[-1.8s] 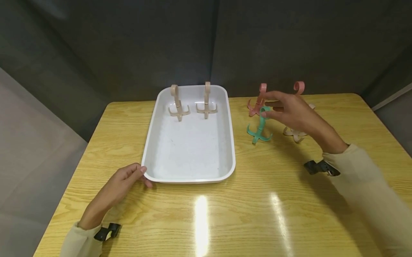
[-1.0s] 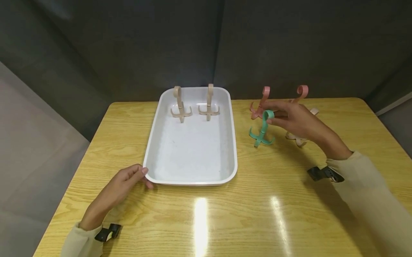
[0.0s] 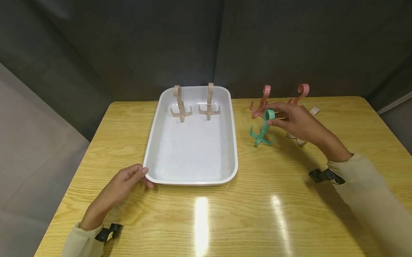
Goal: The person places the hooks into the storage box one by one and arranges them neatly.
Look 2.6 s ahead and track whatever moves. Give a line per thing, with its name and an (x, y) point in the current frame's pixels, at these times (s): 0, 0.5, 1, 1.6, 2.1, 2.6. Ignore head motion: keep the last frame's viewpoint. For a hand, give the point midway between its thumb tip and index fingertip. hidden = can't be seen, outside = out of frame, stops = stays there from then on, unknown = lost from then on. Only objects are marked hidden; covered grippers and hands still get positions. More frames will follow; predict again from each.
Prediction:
green plastic hook: (264, 130) (264, 128) (264, 126) (263, 120) (260, 117) (250, 109)
right hand: (269, 116) (269, 114) (270, 111) (269, 104) (265, 99) (255, 93)

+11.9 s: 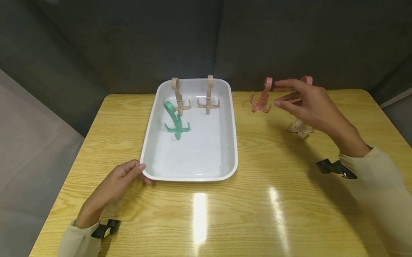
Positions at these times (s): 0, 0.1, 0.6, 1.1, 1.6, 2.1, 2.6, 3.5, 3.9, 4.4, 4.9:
right hand: (279, 96) (281, 95) (293, 95) (302, 98) (311, 99) (317, 101) (317, 102) stops

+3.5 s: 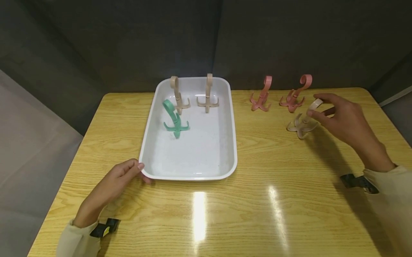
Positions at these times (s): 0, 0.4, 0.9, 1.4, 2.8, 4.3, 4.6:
beige plastic hook: (306, 120) (306, 120) (305, 120) (303, 118) (289, 108) (250, 98) (240, 98)
right hand: (315, 104) (315, 104) (314, 103) (314, 102) (301, 91) (262, 81) (251, 83)

